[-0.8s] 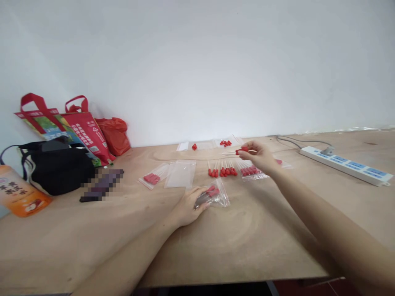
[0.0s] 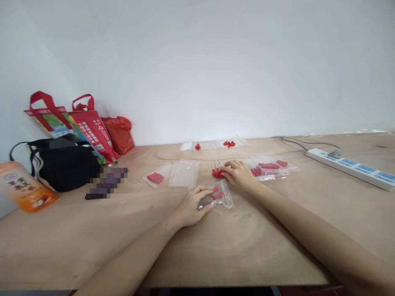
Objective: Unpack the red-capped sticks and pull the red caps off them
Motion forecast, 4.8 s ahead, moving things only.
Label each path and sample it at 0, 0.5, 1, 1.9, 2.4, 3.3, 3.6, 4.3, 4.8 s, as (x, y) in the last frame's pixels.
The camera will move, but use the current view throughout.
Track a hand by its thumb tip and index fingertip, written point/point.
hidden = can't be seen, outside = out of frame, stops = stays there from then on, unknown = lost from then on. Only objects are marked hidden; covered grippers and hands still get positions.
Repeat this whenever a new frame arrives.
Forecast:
clear zip bag: (217, 197) (218, 198) (217, 199) (214, 205) (213, 210) (186, 173) stops
clear zip bag: (159, 174) (159, 174) (159, 174) (159, 174) (159, 174) (157, 171) (169, 175) (206, 187) (211, 188)
bunch of red-capped sticks: (215, 193) (216, 194) (218, 198) (255, 159) (241, 168) hidden hidden hidden hidden
left hand: (212, 206)/(216, 193) (211, 205)/(216, 190) (212, 207)/(215, 189) (207, 199)/(208, 194) (206, 201)/(201, 192) (174, 169)/(171, 165) unknown
right hand: (223, 173)/(220, 171) (222, 199)/(217, 190) (222, 200)/(222, 194) (252, 161)/(255, 159) (239, 169)/(239, 167) (236, 178)/(233, 178) (235, 179)/(232, 179) (233, 184)/(229, 183) (228, 190)/(225, 188)

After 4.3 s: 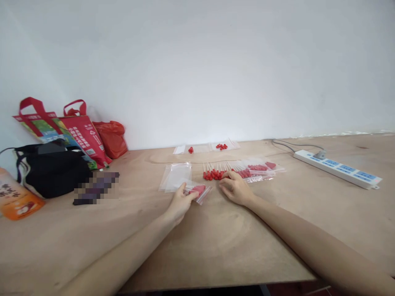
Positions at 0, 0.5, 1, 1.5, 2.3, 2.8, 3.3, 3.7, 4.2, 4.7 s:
clear zip bag: (196, 191) (199, 191) (197, 189) (196, 188) (194, 187) (195, 187) (195, 187) (196, 187) (205, 194) (208, 193)
left hand: (197, 190)/(188, 180) (208, 209)/(203, 200) (209, 203)/(204, 200) (207, 200)/(204, 199) (201, 195)/(202, 198) (200, 193)/(202, 197) (201, 194)/(203, 199) (195, 188)/(196, 191) (192, 188)/(192, 180) (206, 207)/(212, 191)
right hand: (222, 187)/(219, 186) (218, 193)/(215, 191) (211, 194)/(212, 195) (214, 194)/(211, 192) (214, 198)/(204, 192) (206, 195)/(204, 193) (206, 194)/(204, 196) (207, 200)/(205, 204) (224, 194)/(224, 196) (225, 190)/(222, 190)

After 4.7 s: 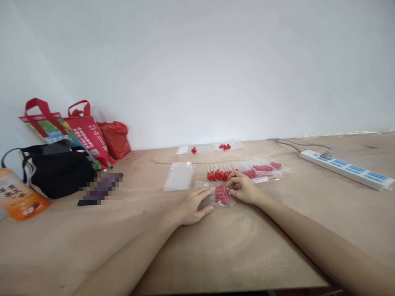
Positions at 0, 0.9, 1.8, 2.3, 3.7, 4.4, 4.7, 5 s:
clear zip bag: (214, 194) (215, 198) (218, 198) (214, 197) (212, 197) (213, 200) (214, 200) (215, 203)
bunch of red-capped sticks: hidden (224, 195) (228, 192) (232, 184) (200, 176) stops
bunch of red-capped sticks: hidden hidden hidden (215, 191) (213, 193) (216, 195) (218, 197) (225, 200)
left hand: (212, 208)/(217, 192) (214, 209)/(219, 199) (209, 207)/(215, 196) (204, 206)/(210, 195) (202, 209)/(210, 197) (205, 207)/(211, 194) (206, 209)/(212, 194) (206, 212)/(210, 194)
right hand: (230, 190)/(227, 190) (232, 207)/(228, 196) (228, 190)/(227, 189) (236, 180)/(234, 176) (201, 182)/(200, 182) (221, 199)/(219, 194) (221, 201)/(223, 199) (227, 204)/(227, 199)

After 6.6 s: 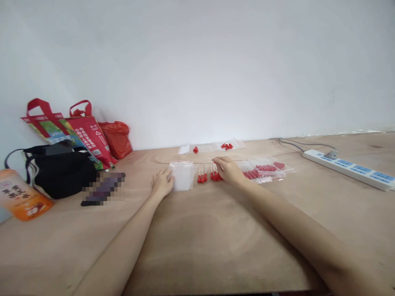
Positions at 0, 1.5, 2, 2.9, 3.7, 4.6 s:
clear zip bag: (263, 168) (264, 163) (207, 211) (205, 214) stops
left hand: (173, 176)/(174, 171) (184, 176)/(186, 176) (195, 182)/(197, 180) (215, 200)/(222, 200) (218, 202)/(219, 207) (216, 201)/(218, 205)
right hand: (219, 166)/(211, 162) (280, 155)/(274, 153) (217, 192)/(220, 197) (220, 214)/(220, 196) (221, 211)/(220, 196) (227, 204)/(223, 208)

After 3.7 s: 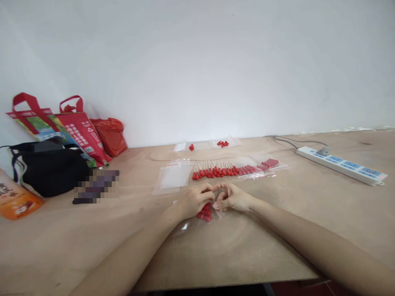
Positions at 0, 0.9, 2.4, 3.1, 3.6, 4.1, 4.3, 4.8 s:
clear zip bag: (199, 211) (198, 211) (205, 205) (207, 202) (209, 203) (209, 201) (208, 199) (205, 197)
bunch of red-capped sticks: hidden hidden hidden (217, 195) (219, 194) (224, 194) (228, 185) (237, 170)
bunch of red-capped sticks: hidden hidden hidden hidden (214, 209) (213, 206) (211, 204) (208, 201)
left hand: (211, 198)/(212, 204) (209, 198)/(212, 202) (206, 220)/(208, 186) (211, 214)/(208, 189) (212, 215)/(210, 191) (210, 212)/(208, 191) (208, 209)/(207, 189) (205, 209)/(209, 191)
right hand: (213, 207)/(213, 193) (220, 200)/(217, 205) (216, 200)/(208, 200) (215, 213)/(214, 197) (216, 202)/(217, 200) (221, 205)/(220, 199) (229, 191)/(228, 185) (236, 173)/(237, 171)

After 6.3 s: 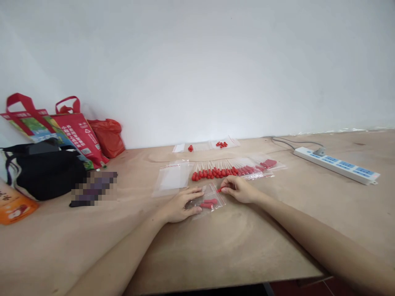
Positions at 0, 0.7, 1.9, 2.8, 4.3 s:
clear zip bag: (206, 201) (205, 201) (209, 203) (203, 209) (169, 177)
red-capped stick: (220, 190) (181, 175) stops
bunch of red-capped sticks: (208, 204) (213, 201) (231, 193) (247, 173) (235, 171)
left hand: (201, 210)/(205, 194) (204, 206)/(207, 192) (202, 212)/(206, 195) (198, 204)/(196, 200) (166, 181)/(174, 177)
right hand: (222, 191)/(222, 191) (213, 212)/(207, 203) (233, 199)/(234, 194) (251, 176)/(250, 174) (230, 170)/(231, 171)

